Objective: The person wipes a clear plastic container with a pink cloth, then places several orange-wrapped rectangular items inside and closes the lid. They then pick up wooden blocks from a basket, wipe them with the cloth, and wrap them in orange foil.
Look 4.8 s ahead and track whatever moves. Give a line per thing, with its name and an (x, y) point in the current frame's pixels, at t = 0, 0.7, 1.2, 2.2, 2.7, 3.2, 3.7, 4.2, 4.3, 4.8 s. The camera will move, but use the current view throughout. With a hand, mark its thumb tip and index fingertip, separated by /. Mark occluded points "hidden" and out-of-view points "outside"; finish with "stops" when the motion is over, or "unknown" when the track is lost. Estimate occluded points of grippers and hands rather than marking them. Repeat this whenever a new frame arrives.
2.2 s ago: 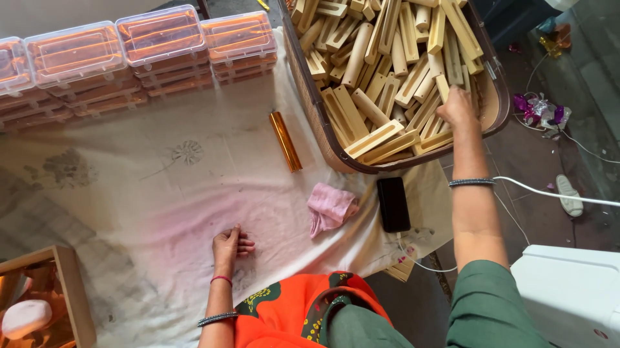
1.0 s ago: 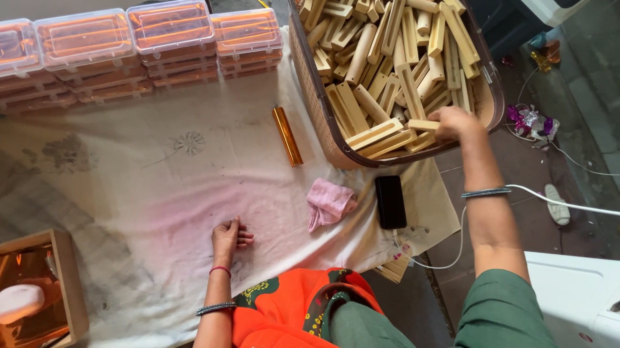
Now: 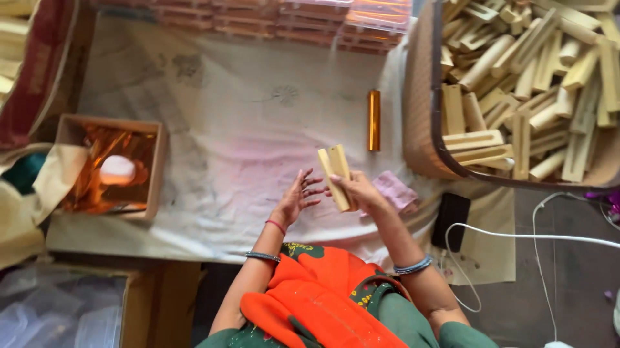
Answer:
pink cloth: (395, 191) (390, 191) (355, 183) (276, 191) (259, 210) (278, 153) (253, 197) (253, 188) (250, 204) (289, 143)
slotted wooden block: (332, 181) (297, 193) (302, 188) (276, 181) (265, 169) (279, 182) (268, 162) (271, 162) (268, 165) (273, 171)
slotted wooden block: (343, 175) (312, 155) stops
left hand: (299, 171)/(313, 170) (292, 174)/(308, 181) (296, 175)/(310, 184) (272, 168)/(287, 173) (256, 154)/(271, 159) (274, 159)/(286, 171) (240, 147)/(270, 136) (234, 151)/(271, 139) (234, 152)/(269, 141) (266, 154)/(283, 165)
right hand: (333, 175)/(328, 178) (378, 185)/(395, 166) (355, 189)/(369, 172) (290, 190)/(278, 183) (275, 221)/(261, 202) (284, 161)/(289, 140) (263, 212)/(263, 187) (264, 195)/(260, 176) (262, 211)/(254, 192) (298, 151)/(297, 136)

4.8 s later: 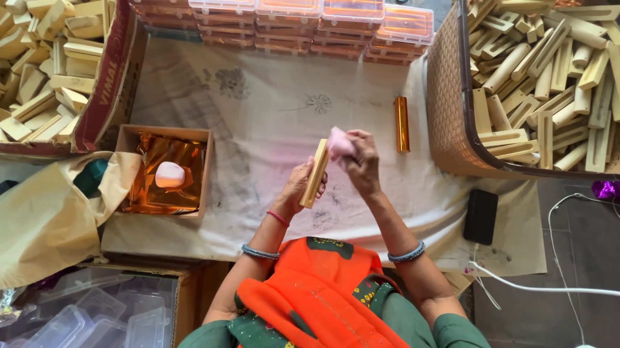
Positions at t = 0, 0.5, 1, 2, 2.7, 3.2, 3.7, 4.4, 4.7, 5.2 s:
pink cloth: (340, 144) (331, 163) (329, 192) (315, 178) (308, 185) (306, 184) (310, 189) (328, 137) (340, 150) (320, 181)
slotted wooden block: (315, 173) (315, 177) (303, 158) (316, 165) (311, 166) (305, 165) (310, 165) (316, 179) (307, 170) (315, 174)
left hand: (309, 156)/(324, 168) (313, 157)/(323, 174) (293, 144)/(311, 147) (299, 156)/(319, 169) (302, 159)/(316, 168) (294, 157)/(309, 166) (300, 158)/(311, 168) (322, 166)/(331, 173) (300, 156)/(313, 167) (310, 161)/(320, 171)
right hand: (342, 153)/(341, 139) (340, 169)/(326, 158) (336, 202)/(330, 189) (315, 193)/(309, 177) (315, 201)/(309, 180) (315, 197)/(306, 179) (311, 206)/(310, 180) (330, 142)/(324, 139) (343, 153)/(338, 143) (321, 188)/(316, 188)

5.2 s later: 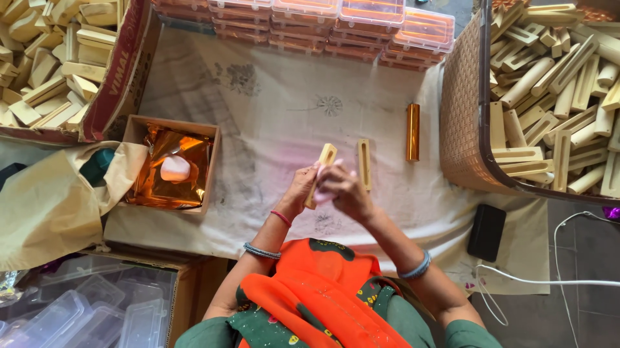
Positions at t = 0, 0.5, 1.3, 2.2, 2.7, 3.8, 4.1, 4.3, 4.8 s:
pink cloth: (326, 183) (323, 198) (332, 187) (331, 184) (380, 179) (347, 172) (325, 204) (355, 176) (356, 175)
slotted wooden block: (321, 175) (321, 173) (325, 170) (325, 178) (303, 178) (294, 166) stops
slotted wooden block: (364, 164) (364, 164) (364, 164) (364, 164) (364, 164) (330, 176) (331, 178) (336, 181) (338, 180)
left hand: (317, 162)/(326, 173) (317, 161)/(327, 171) (323, 160)/(333, 168) (316, 163)/(330, 174) (309, 172)/(308, 179) (320, 172)/(329, 180) (323, 176)/(332, 179) (328, 176)/(336, 185) (329, 177)/(336, 185)
right hand: (327, 191)/(322, 190) (329, 194)/(324, 192) (338, 184)/(331, 179) (338, 195)/(329, 180) (385, 177)/(386, 168) (354, 173)/(354, 167) (333, 210)/(326, 202) (347, 177)/(350, 173) (357, 175)/(353, 170)

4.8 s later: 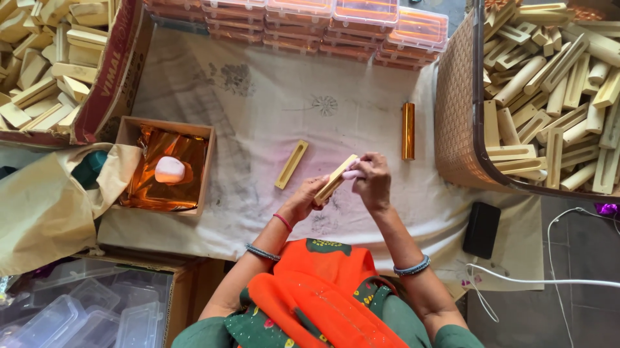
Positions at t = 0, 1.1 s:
pink cloth: (353, 173) (328, 183)
left hand: (326, 176)/(333, 184) (312, 173)/(333, 180)
right hand: (354, 173)/(349, 168) (327, 194)/(324, 178)

